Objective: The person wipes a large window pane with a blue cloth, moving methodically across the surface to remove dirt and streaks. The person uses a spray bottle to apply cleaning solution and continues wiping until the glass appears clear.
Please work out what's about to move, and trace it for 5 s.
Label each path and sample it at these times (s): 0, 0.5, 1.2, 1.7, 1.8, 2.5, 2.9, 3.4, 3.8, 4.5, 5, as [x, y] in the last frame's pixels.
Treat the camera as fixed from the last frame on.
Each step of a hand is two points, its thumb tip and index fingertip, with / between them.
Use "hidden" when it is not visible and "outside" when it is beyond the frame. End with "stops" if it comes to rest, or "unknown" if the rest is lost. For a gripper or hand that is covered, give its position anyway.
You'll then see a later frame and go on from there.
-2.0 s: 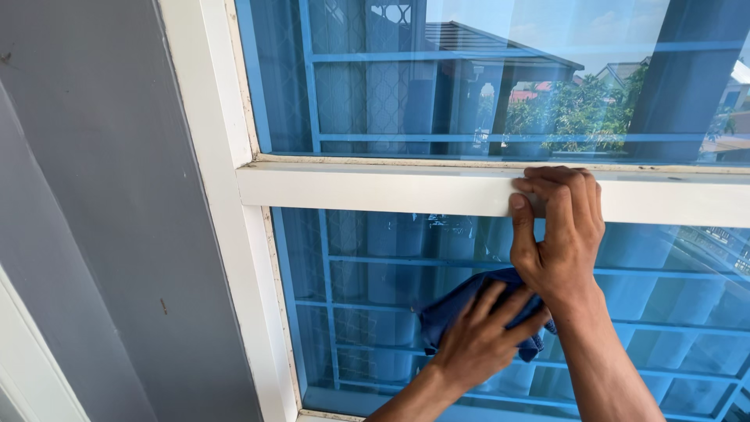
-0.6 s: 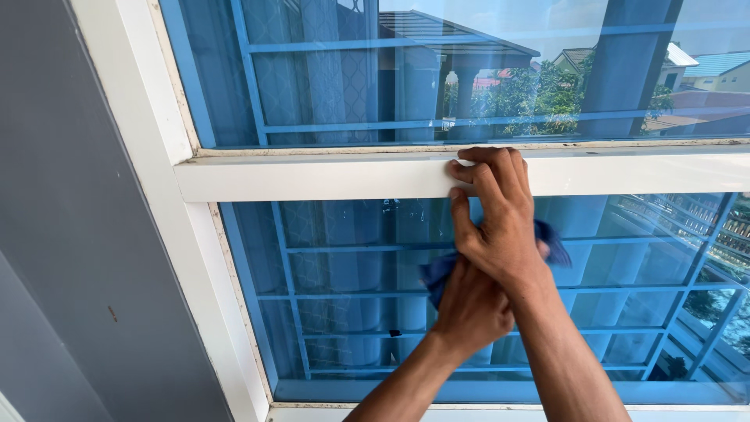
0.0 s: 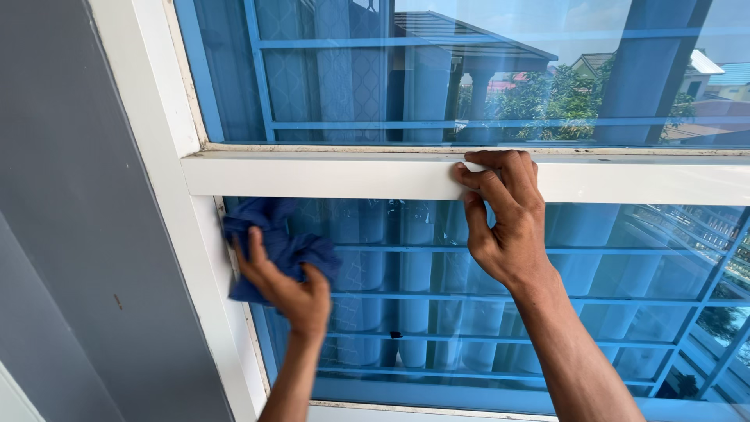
blue cloth: [277, 251] [445, 294] [476, 307] [292, 310] [333, 307] [270, 322] [452, 320] [279, 355] [432, 349] [299, 372] [339, 398]
left hand: [302, 258]/[251, 231] [460, 313]/[476, 279] [497, 321]/[502, 285] [310, 324]/[275, 301] [355, 317]/[320, 293] [283, 340]/[251, 310] [471, 341]/[482, 305] [294, 374]/[269, 340] [452, 368]/[451, 332] [321, 383]/[284, 364] [360, 407]/[347, 382]
right hand: [475, 194]/[456, 175] [493, 208]/[489, 163] [506, 206]/[517, 150] [508, 206]/[514, 159] [511, 206]/[516, 160] [566, 211]/[582, 147] [582, 206]/[575, 151] [576, 204]/[578, 163] [570, 207]/[570, 155] [558, 202]/[568, 157] [564, 214]/[567, 169]

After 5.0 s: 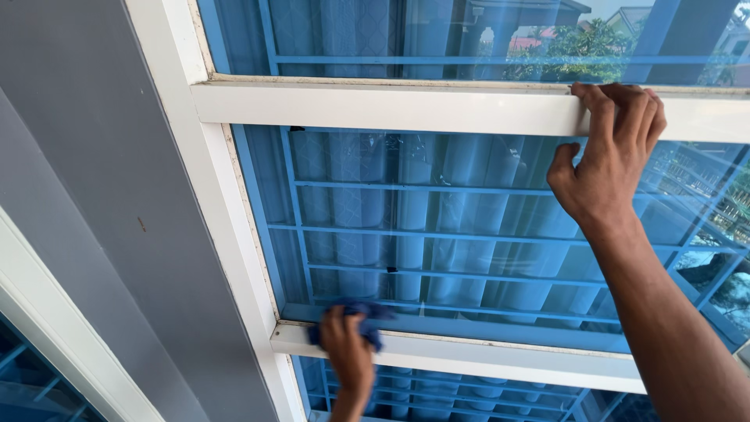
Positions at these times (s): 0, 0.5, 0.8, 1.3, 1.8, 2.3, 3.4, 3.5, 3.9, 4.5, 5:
blue cloth: [350, 325] [361, 311] [460, 327] [434, 321] [436, 325] [595, 337] [566, 211] [480, 190] [560, 196] [502, 183] outside
left hand: [369, 335]/[358, 312] [369, 330]/[355, 305] [464, 339]/[460, 309] [439, 329]/[418, 301] [413, 302]/[418, 289] [443, 118]/[443, 76] [451, 105]/[447, 83] [453, 105]/[448, 82] [449, 103]/[442, 85] [461, 103]/[449, 87] [464, 107]/[462, 93]
right hand: [576, 150]/[582, 101] [567, 156]/[584, 86] [573, 162]/[590, 80] [449, 377]/[437, 332] [439, 342]/[444, 326] [590, 334]/[639, 322] [555, 204]/[591, 171] [468, 191]/[484, 145] [558, 192]/[568, 143] [461, 211]/[485, 164] outside

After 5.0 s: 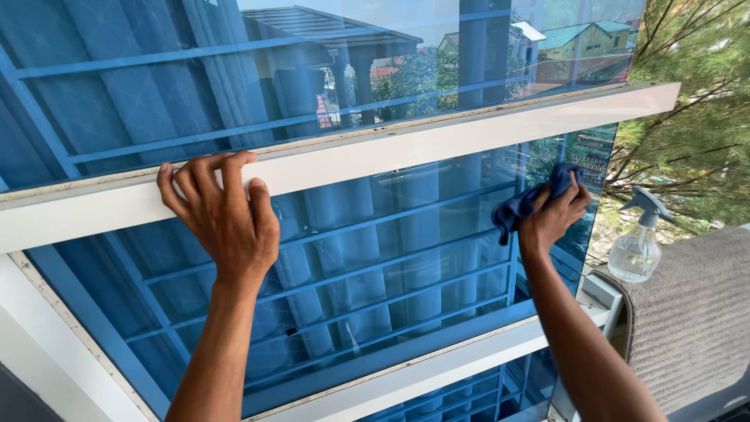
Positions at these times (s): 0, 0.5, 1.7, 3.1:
blue cloth: [534, 202] [460, 225] [577, 155] [554, 206]
left hand: [257, 178]/[256, 162] [254, 192]/[253, 180] [488, 119]/[486, 108] [466, 136]/[450, 109]
right hand: [547, 187]/[571, 172] [454, 258]/[451, 217] [556, 166]/[588, 121] [535, 216]/[548, 177]

